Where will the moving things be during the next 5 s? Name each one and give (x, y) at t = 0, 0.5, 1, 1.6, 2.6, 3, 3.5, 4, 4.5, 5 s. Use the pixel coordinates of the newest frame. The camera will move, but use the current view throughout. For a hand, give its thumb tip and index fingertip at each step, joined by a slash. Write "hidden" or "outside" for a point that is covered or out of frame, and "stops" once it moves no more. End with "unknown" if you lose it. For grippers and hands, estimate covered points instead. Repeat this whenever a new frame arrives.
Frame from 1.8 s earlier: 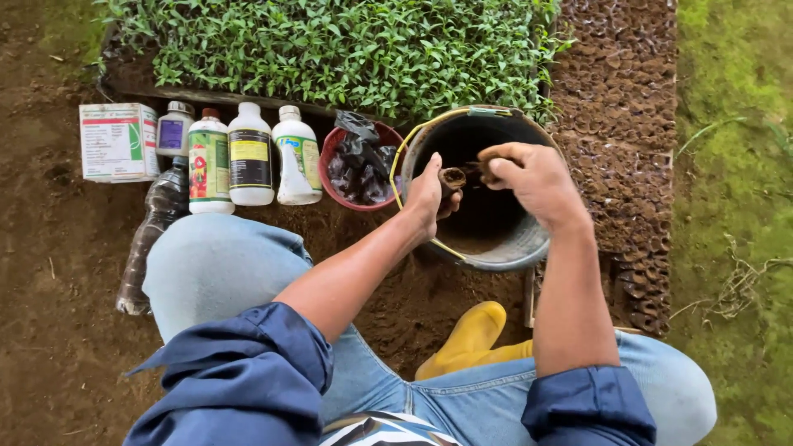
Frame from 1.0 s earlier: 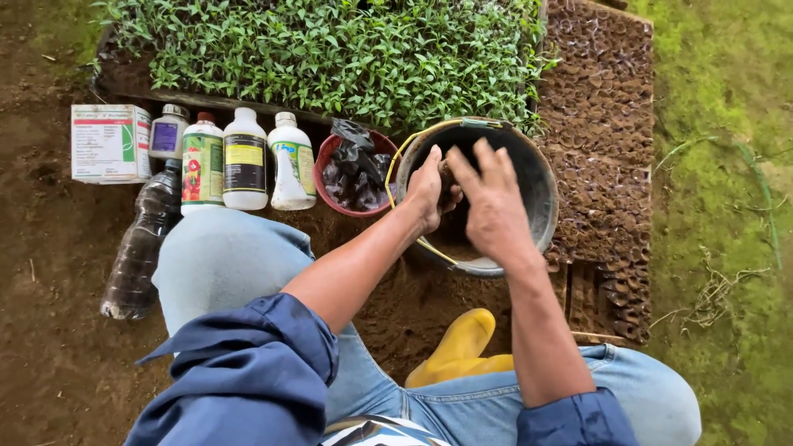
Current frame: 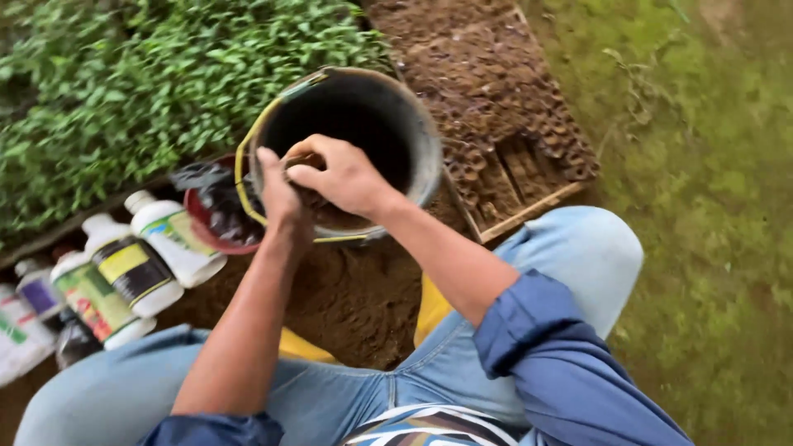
small soil-filled plastic seedling bag: (305, 168) (466, 170) (557, 170) (555, 161) (558, 165) (550, 171) (552, 165) stops
left hand: (271, 147)/(309, 142) (345, 187)/(334, 162) (377, 197)/(358, 168) (378, 196)/(359, 170) (375, 203)/(353, 172) (374, 202)/(355, 172) stops
right hand: (285, 171)/(284, 153) outside (561, 166)/(561, 171) (562, 162)/(564, 174) (543, 176)/(547, 175) (555, 184)/(563, 182) (552, 175)/(552, 168) (556, 166)/(552, 165) (558, 169)/(557, 172) (558, 164)/(558, 170)

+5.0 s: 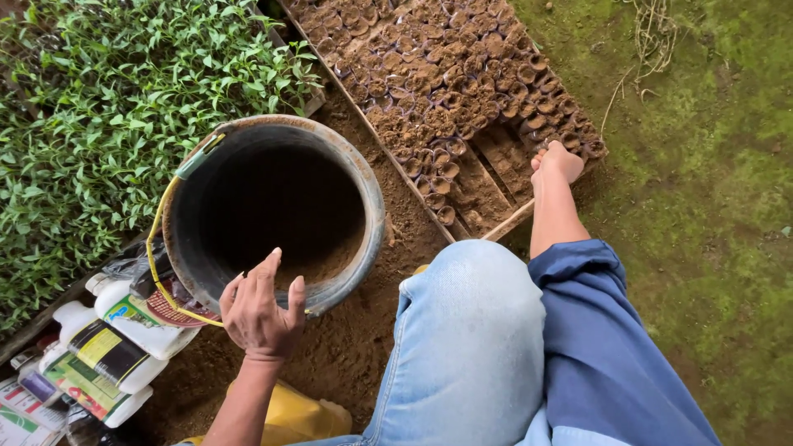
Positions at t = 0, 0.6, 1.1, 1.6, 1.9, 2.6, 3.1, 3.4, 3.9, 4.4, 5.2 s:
small clear plastic seedling bag: hidden hidden hidden hidden hidden hidden hidden (181, 307) (172, 325) (175, 324) (191, 332)
left hand: (302, 278)/(281, 251) (303, 277)/(281, 249) (303, 275)/(276, 247) (211, 355)/(178, 340) (91, 405)/(93, 379) (208, 309)/(217, 292) (208, 304)/(219, 300) (177, 307)/(185, 314) (160, 337)/(170, 321) (141, 345)/(180, 322) (187, 330)/(203, 319)
right hand: (553, 147)/(554, 154) (553, 142)/(551, 152) (526, 158)/(521, 162) (510, 179)/(513, 149) (520, 31)/(500, 17) (380, 171)/(370, 144) (353, 195)/(340, 167) (356, 210)/(343, 185) (218, 351)/(198, 306) (196, 334)/(204, 329) (192, 332)/(198, 328)

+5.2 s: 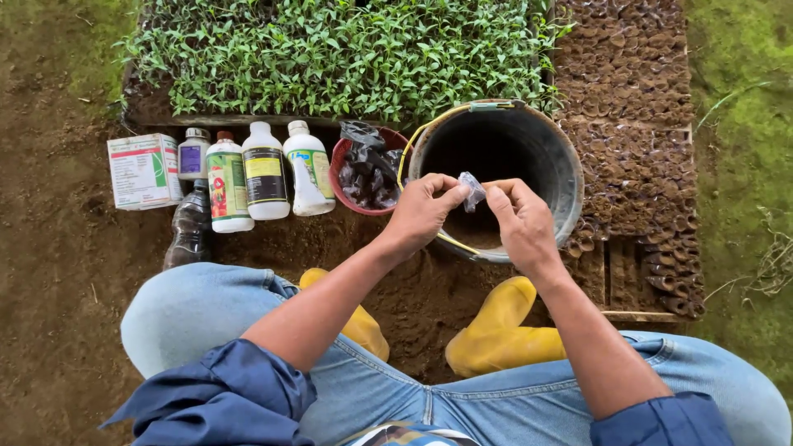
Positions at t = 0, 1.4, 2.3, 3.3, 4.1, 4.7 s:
right hand: (492, 190)/(482, 191) (507, 184)/(501, 175) (483, 195)/(485, 195) (494, 199)/(484, 189) (491, 194)/(488, 194) (486, 191)/(487, 193)

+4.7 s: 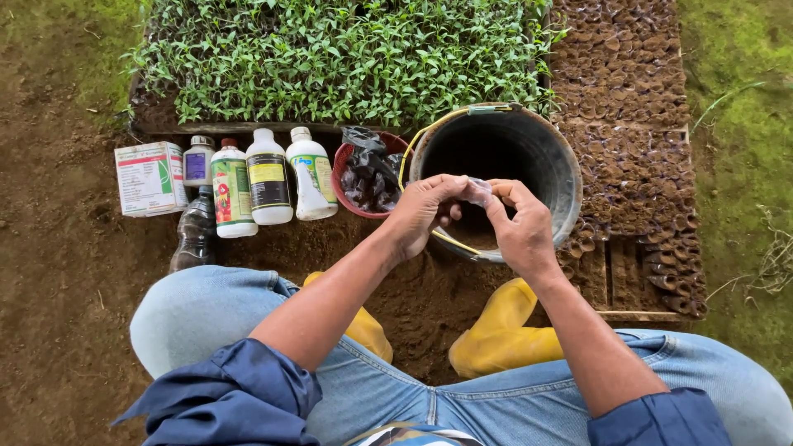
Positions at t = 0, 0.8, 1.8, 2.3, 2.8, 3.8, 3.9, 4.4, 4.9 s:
small clear plastic seedling bag: (476, 191) (477, 185) (479, 188) (480, 184) (477, 185) (442, 147) (441, 147) (445, 147) (445, 167)
left hand: (466, 180)/(469, 187) (456, 162)/(479, 169) (461, 161)/(486, 175) (467, 163)/(484, 177) (466, 161)/(485, 176) (457, 147)/(450, 149) (455, 147)/(450, 148) (461, 148)/(453, 149) (459, 190)/(454, 172)
right hand: (483, 193)/(484, 195) (490, 191)/(490, 196) (490, 192)/(489, 192) (494, 192)/(496, 193) (491, 193)/(494, 194) (453, 183)/(469, 181) (446, 184)/(456, 187) (429, 209)/(436, 204) (434, 212)/(439, 221)

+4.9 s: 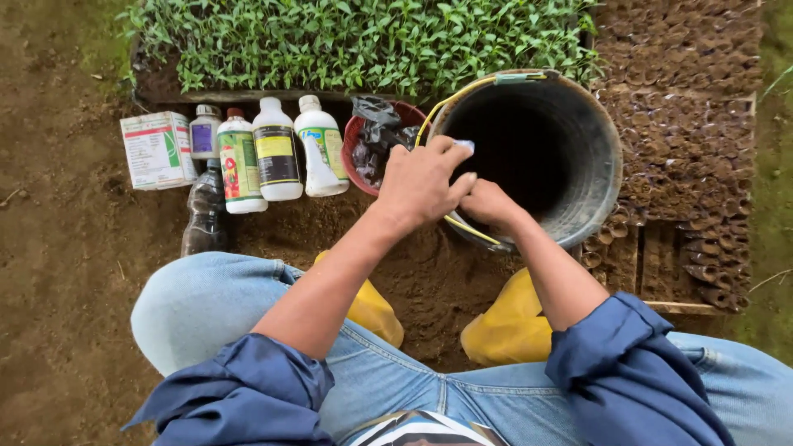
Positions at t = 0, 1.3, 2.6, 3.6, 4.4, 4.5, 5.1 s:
small clear plastic seedling bag: (462, 147) (482, 165) (491, 169) (490, 168) (486, 158) (487, 161) (482, 183)
left hand: (476, 175)/(473, 152) (492, 200)/(487, 185) (482, 195)/(493, 174) (488, 189)/(495, 178) (483, 176)/(485, 164) (482, 177)/(483, 166) (474, 199)/(477, 186)
right hand: (449, 192)/(455, 200) (536, 109)/(517, 130) (539, 130)/(530, 146) (555, 96)/(532, 127) (514, 166)/(491, 151) (496, 172)/(486, 155) (492, 190)/(487, 185)

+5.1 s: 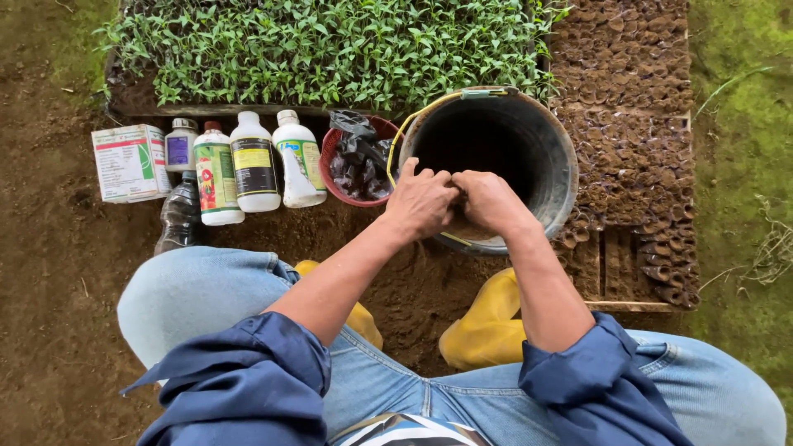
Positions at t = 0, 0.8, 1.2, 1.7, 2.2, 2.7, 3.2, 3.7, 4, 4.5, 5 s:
small clear plastic seedling bag: (456, 192) (447, 162) (445, 158) (435, 166) (441, 165) (434, 169) (440, 162) (450, 170) (455, 176) stops
left hand: (449, 207)/(452, 195) (427, 136)/(466, 153) (417, 132)/(459, 148) (408, 128)/(449, 149) (412, 128)/(447, 152) (414, 136)/(446, 163) (414, 126)/(454, 154) (431, 138)/(466, 163) (439, 143)/(467, 169) (445, 147)/(476, 172) (447, 144)/(475, 170)
right hand: (466, 198)/(461, 193) (463, 166)/(457, 157) (457, 167)/(456, 159) (477, 161)/(445, 156) (484, 147)/(472, 132) (439, 185)/(438, 190) (440, 189)/(440, 199) (524, 121)/(515, 136) (532, 95)/(520, 117) (525, 92)/(505, 120) (523, 94)/(505, 126)

